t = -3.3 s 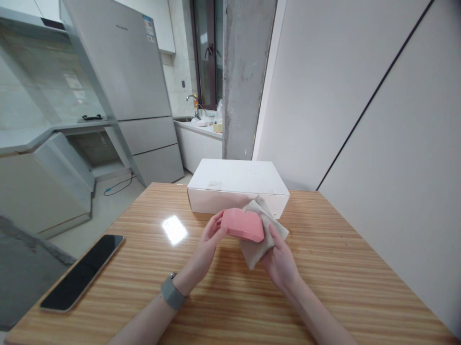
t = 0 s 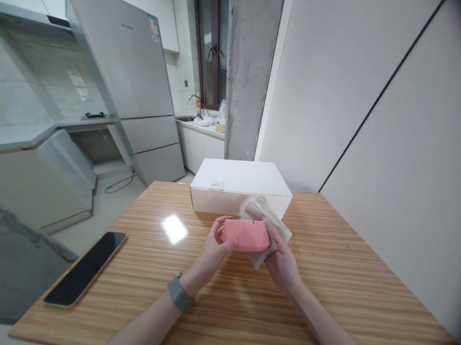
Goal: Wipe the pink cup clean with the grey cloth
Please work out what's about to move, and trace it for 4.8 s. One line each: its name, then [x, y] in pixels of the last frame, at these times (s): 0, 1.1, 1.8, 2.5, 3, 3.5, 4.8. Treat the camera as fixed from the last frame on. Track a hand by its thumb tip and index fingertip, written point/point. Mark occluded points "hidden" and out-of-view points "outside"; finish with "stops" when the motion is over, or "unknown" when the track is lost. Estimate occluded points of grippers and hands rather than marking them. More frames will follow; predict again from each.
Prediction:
left hand: [238, 239]/[231, 220] [233, 231]/[236, 214] [234, 230]/[230, 212] [234, 230]/[232, 214] [237, 234]/[229, 217] [230, 228]/[229, 213] [240, 235]/[230, 216]

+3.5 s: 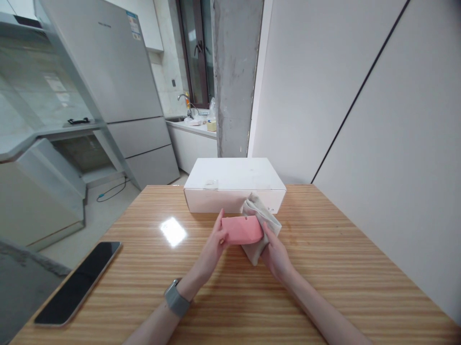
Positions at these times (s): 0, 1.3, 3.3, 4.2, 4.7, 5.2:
pink faceted cup: [241, 230] [240, 229] [244, 246] [250, 250] [244, 247] [250, 245]
grey cloth: [261, 227] [262, 225] hidden [258, 217] [259, 225] [259, 217]
left hand: [227, 226]/[225, 211] [237, 232]/[226, 214] [240, 241]/[240, 220] [254, 266]/[242, 225] [243, 243]/[234, 223] [261, 275]/[239, 220]

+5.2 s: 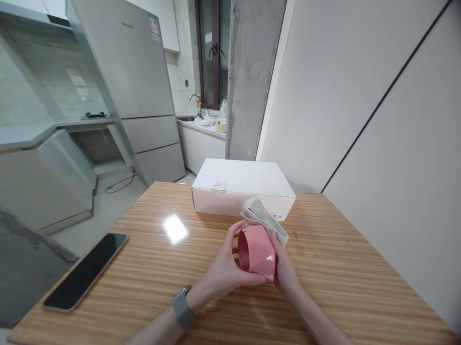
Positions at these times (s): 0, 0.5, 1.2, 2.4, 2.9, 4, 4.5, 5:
pink faceted cup: [256, 252] [251, 251] [256, 250] [256, 250] [250, 246] [245, 245] [251, 243] [247, 242]
grey cloth: [267, 223] [267, 232] [268, 223] [269, 227] [268, 238] [262, 239] [271, 239] [266, 241]
left hand: [268, 284]/[245, 224] [252, 253]/[244, 226] [267, 285]/[244, 219] [264, 279]/[248, 224] [252, 253]/[238, 221] [246, 241]/[239, 226] [260, 265]/[236, 222] [247, 243]/[232, 222]
right hand: [271, 228]/[254, 226] [272, 230]/[255, 226] [273, 227]/[253, 224] [271, 228]/[252, 227] [268, 236]/[258, 218] [264, 241]/[253, 221] [272, 235]/[261, 218] [268, 244]/[257, 223]

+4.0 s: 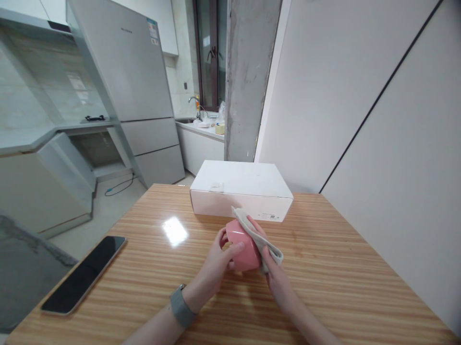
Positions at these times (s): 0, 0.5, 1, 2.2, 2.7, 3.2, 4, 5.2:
pink faceted cup: [243, 246] [249, 244] [245, 243] [241, 243] [246, 238] [244, 239] [242, 237] [239, 237]
grey cloth: [259, 240] [269, 239] [264, 241] [259, 243] [267, 237] [261, 239] stops
left hand: [243, 242]/[237, 227] [257, 266]/[234, 223] [244, 244]/[230, 223] [234, 234]/[231, 219] [249, 252]/[238, 224] [239, 238]/[233, 225] [243, 244]/[233, 222] [246, 245]/[234, 223]
right hand: [262, 242]/[251, 222] [270, 236]/[259, 219] [265, 244]/[255, 224] [261, 257]/[248, 235] [271, 238]/[258, 227] [261, 245]/[251, 226] [262, 239]/[252, 222] [262, 238]/[252, 224]

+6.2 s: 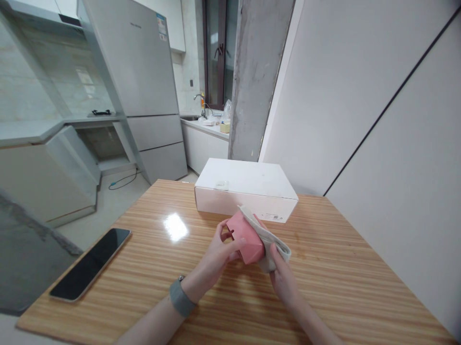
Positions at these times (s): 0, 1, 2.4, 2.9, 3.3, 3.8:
pink faceted cup: [245, 238] [253, 250] [249, 240] [245, 238] [246, 237] [240, 235]
grey cloth: [267, 238] [265, 223] [268, 232] [266, 239] [267, 239] [261, 253]
left hand: [244, 236]/[237, 223] [262, 271]/[245, 223] [247, 241]/[236, 223] [250, 243]/[231, 221] [259, 254]/[234, 217] [248, 252]/[228, 208]
right hand: [267, 241]/[257, 227] [272, 229]/[250, 230] [269, 234]/[256, 228] [269, 233]/[254, 229] [269, 232]/[256, 227] [265, 229]/[251, 228]

